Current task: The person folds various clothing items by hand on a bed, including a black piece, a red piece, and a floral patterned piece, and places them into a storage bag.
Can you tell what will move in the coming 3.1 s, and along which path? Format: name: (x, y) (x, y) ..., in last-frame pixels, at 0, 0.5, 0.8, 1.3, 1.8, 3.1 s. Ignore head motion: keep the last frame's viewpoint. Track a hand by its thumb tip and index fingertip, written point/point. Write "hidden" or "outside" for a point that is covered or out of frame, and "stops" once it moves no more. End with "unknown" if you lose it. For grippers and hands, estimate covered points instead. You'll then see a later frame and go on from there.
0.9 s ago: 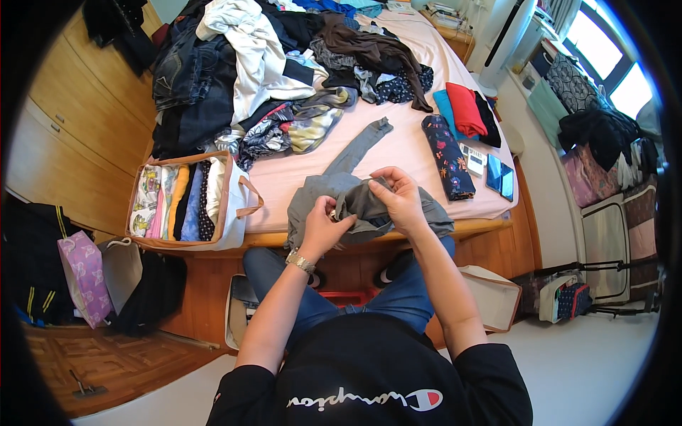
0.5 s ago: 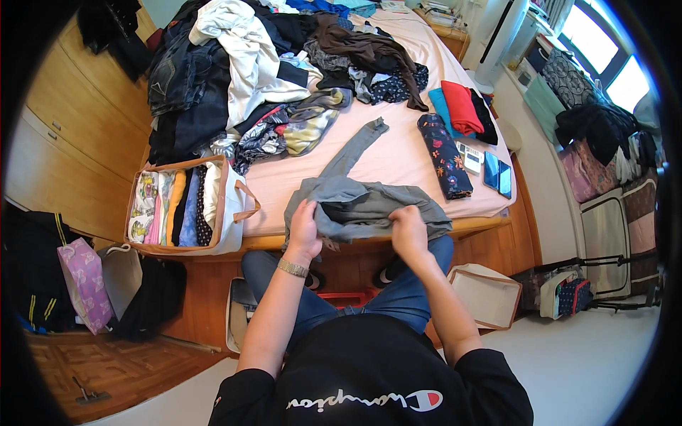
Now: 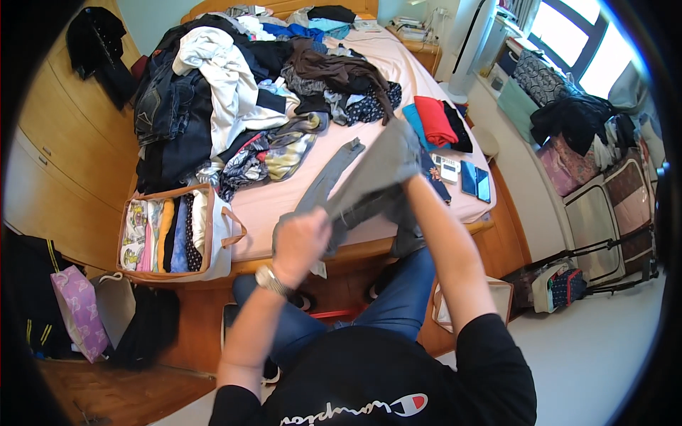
grey long-sleeved shirt: (369, 183) (376, 93) (353, 177) (375, 204) (383, 215) (338, 203)
left hand: (329, 221)/(322, 223) (329, 167)/(318, 169) (351, 227)/(344, 206) (383, 267)/(382, 265) (405, 302)/(393, 301) (276, 117)/(286, 130)
right hand: (375, 145)/(380, 136) (378, 57)/(395, 31) (347, 168)/(351, 160) (355, 166)/(357, 163) (362, 182)/(363, 178) (405, 171)/(402, 161)

